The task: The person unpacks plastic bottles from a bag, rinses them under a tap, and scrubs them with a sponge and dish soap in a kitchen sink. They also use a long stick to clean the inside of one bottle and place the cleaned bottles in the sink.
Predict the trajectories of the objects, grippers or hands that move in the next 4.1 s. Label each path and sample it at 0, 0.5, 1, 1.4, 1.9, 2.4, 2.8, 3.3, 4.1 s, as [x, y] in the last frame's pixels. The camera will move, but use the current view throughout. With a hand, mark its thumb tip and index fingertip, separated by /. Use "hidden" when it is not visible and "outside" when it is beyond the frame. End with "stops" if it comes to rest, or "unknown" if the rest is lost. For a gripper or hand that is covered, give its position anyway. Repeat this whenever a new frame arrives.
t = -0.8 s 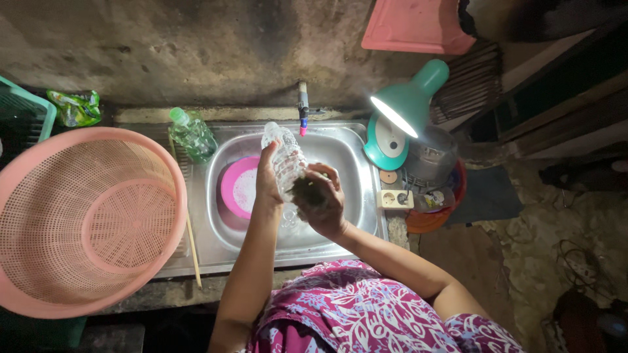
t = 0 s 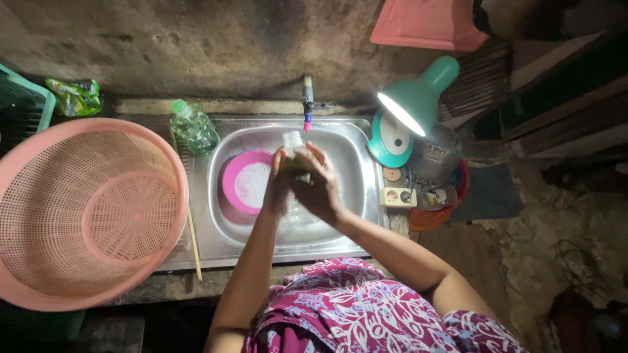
clear plastic bottle: [293, 160] [302, 171] [314, 164] [318, 156] [319, 156] [320, 153] [325, 154] [319, 154] [310, 155]
green scrubbing sponge: [297, 171] [308, 145] [306, 148] [314, 148] [316, 148] [311, 151] [313, 158] [302, 144] [198, 94]
small pink plastic bowl: [251, 182] [251, 182] [256, 183] [261, 175] [260, 165] [261, 157] [259, 151] [259, 149] [253, 148]
left hand: [287, 157]/[288, 146] [310, 185]/[292, 151] [256, 188]/[247, 189] [260, 196]/[254, 197] [257, 193]/[250, 194] [258, 192]/[251, 191] [256, 187]/[250, 186] [257, 183]/[250, 184] [256, 181]/[250, 184]
right hand: [290, 178]/[300, 152] [292, 156]/[301, 139] [295, 149]/[303, 136] [303, 150]/[313, 135] [312, 154]/[317, 135] [310, 158]/[312, 141] [313, 163]/[312, 147] [297, 145]/[298, 135] [206, 99]/[196, 90]

